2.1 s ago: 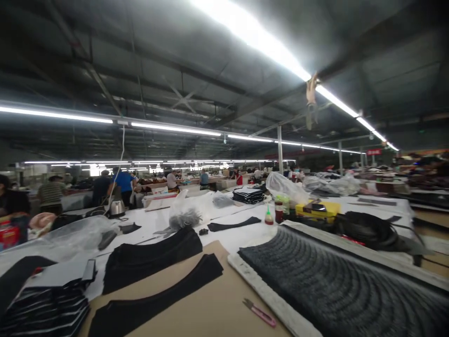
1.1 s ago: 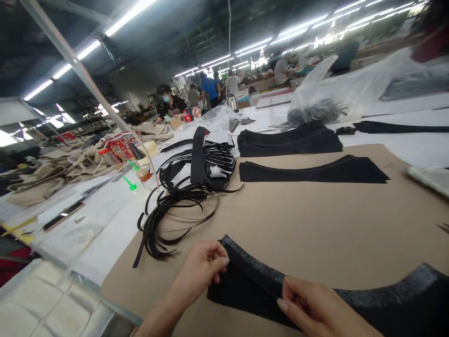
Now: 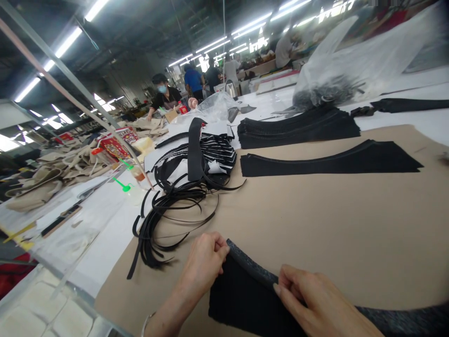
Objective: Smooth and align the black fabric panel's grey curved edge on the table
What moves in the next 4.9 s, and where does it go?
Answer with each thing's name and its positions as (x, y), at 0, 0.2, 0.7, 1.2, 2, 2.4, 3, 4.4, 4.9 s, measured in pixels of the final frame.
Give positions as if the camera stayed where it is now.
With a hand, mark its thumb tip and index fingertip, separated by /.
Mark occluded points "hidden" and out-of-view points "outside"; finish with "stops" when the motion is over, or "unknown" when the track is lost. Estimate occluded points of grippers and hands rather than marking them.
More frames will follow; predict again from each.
black fabric panel with grey curved edge: (330, 323) (329, 323) (330, 325) (333, 329) (337, 333) (338, 335) (331, 326) (328, 326) (328, 323)
narrow black fabric strip: (312, 307) (312, 307) (314, 307) (323, 313) (327, 317) (327, 318) (323, 313) (336, 313) (340, 317)
left hand: (225, 247)/(227, 255) (226, 248)/(227, 256) (227, 247)/(227, 256) (226, 248)/(227, 256) (225, 248)/(227, 258) (225, 248)/(228, 257) (235, 261)/(245, 265) (251, 302)/(278, 289) (250, 304)/(278, 290)
right hand: (277, 281)/(284, 302) (278, 281)/(286, 304) (281, 280)/(286, 301) (283, 283)/(285, 301) (285, 284)/(282, 297) (284, 283)/(283, 296) (284, 283)/(282, 292) (316, 297)/(319, 306) (318, 299)/(325, 307)

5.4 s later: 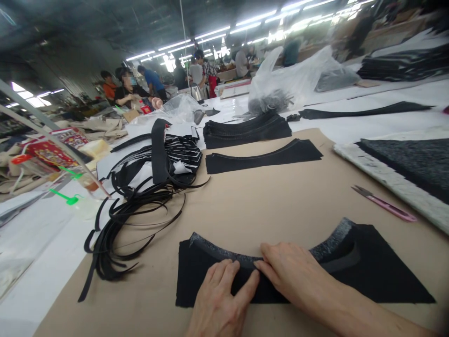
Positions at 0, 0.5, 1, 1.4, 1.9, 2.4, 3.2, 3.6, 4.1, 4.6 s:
narrow black fabric strip: (274, 268) (271, 265) (272, 267) (272, 267) (275, 270) (275, 268) (274, 268) (274, 267) (274, 263) (264, 259)
left hand: (242, 287)/(258, 269) (245, 293)/(258, 273) (249, 291)/(249, 265) (247, 291)/(249, 265) (255, 294)/(267, 268) (261, 296)/(271, 274) (259, 293)/(268, 270) (268, 301)/(269, 272) (268, 303)/(277, 280) (254, 306)/(256, 280)
right hand: (262, 260)/(268, 266) (254, 257)/(258, 266) (270, 260)/(273, 272) (268, 259)/(273, 268) (272, 260)/(274, 259) (273, 261)/(276, 272) (284, 263)/(286, 274) (280, 264)/(286, 275) (271, 260)/(274, 269) (247, 251)/(251, 257)

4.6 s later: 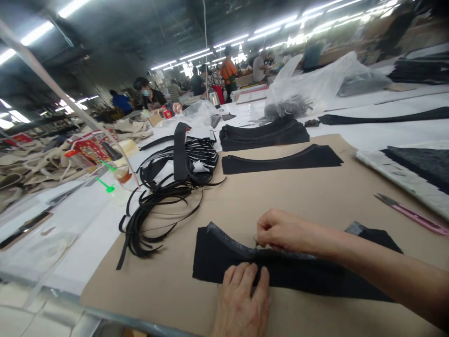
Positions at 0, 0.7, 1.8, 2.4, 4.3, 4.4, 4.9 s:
black fabric panel with grey curved edge: (282, 271) (271, 273) (273, 277) (271, 277) (289, 274) (285, 274) (293, 273)
narrow black fabric strip: (277, 250) (271, 257) (272, 266) (271, 265) (283, 266) (281, 266) (289, 265)
left hand: (267, 291)/(268, 270) (238, 274)/(248, 267) (231, 278)/(238, 260) (236, 278)/(242, 261) (303, 285)/(312, 272) (303, 287)/(311, 274) (313, 288)/(315, 268)
right hand: (262, 242)/(265, 247) (273, 253)/(278, 258) (285, 262)/(290, 275) (284, 261)/(290, 270) unknown

